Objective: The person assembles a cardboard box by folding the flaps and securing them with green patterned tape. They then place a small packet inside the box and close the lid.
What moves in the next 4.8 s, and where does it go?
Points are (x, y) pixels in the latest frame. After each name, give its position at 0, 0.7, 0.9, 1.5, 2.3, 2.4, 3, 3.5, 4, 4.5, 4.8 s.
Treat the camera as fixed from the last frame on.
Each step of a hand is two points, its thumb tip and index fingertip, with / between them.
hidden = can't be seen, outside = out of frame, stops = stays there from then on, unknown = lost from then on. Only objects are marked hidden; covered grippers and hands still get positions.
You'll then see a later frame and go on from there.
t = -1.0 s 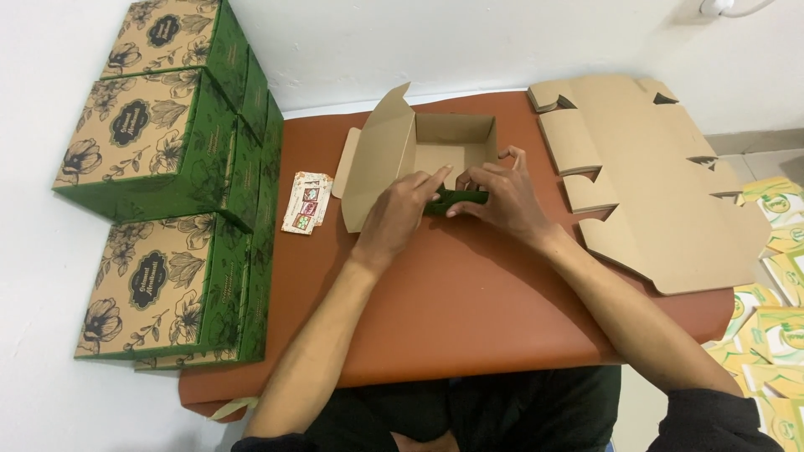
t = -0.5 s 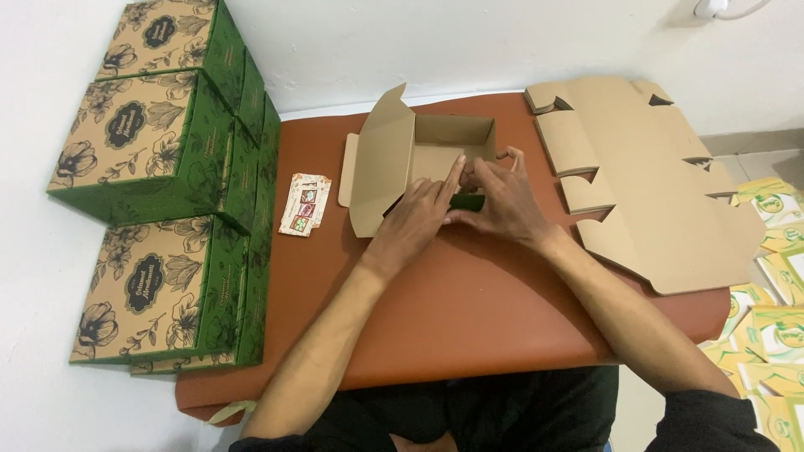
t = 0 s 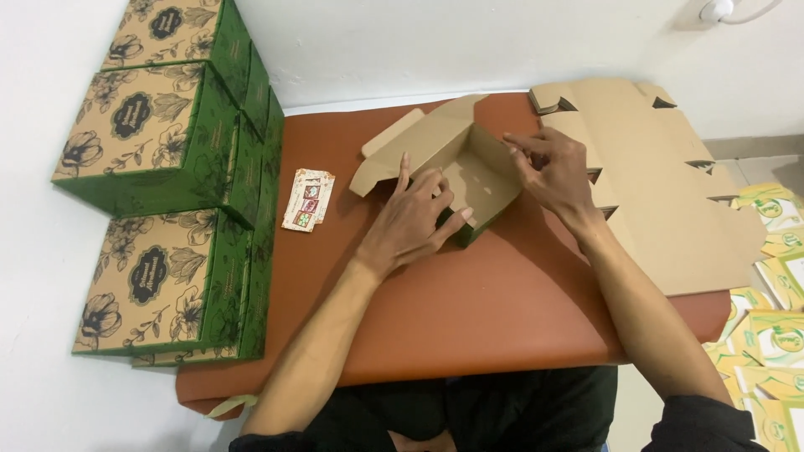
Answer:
green and tan floral cardboard box: (460, 180) (461, 184) (463, 185) (463, 186) (466, 198) (466, 198) (460, 184) (459, 188) (459, 178) stops
small white printed packet: (308, 200) (308, 200) (311, 190) (350, 185) (473, 171) (471, 171) (462, 202) stops
left hand: (467, 213)/(443, 213) (380, 156)/(383, 150) (341, 203)/(317, 181) (328, 160)/(333, 148) (428, 167)/(426, 146) (430, 167)/(427, 151) (383, 152)/(372, 127) (387, 144)/(379, 148) (382, 145)/(383, 130) (396, 162)/(394, 123) (401, 174)/(412, 135)
right hand: (511, 146)/(505, 136) (509, 169)/(515, 179) (511, 163)/(505, 168) (519, 159)/(505, 164) (487, 172)/(485, 170) (488, 172)/(486, 166) (516, 141)/(522, 109) (541, 122)/(547, 108) (518, 139)/(538, 125) (523, 148)/(532, 113) (515, 162)/(521, 113)

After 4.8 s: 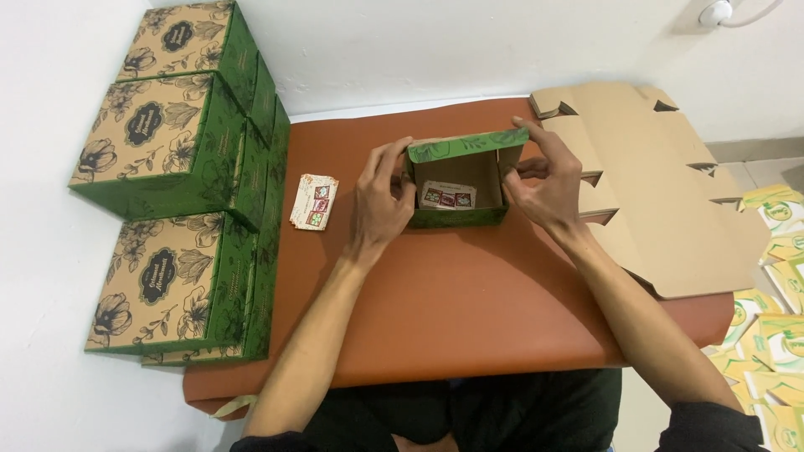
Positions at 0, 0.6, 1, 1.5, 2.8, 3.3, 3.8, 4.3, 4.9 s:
left hand: (401, 178)/(411, 141) (402, 182)/(412, 151) (406, 182)/(414, 150) (407, 184)/(413, 151) (425, 196)/(441, 172) (426, 197)/(441, 175) (442, 218)/(456, 181) (439, 210)/(452, 191) (440, 211)/(449, 182)
right hand: (512, 166)/(516, 118) (510, 178)/(497, 139) (522, 167)/(509, 124) (508, 171)/(496, 133) (485, 194)/(469, 176) (481, 201)/(471, 179) (469, 218)/(458, 179) (467, 212)/(454, 194) (466, 201)/(470, 146)

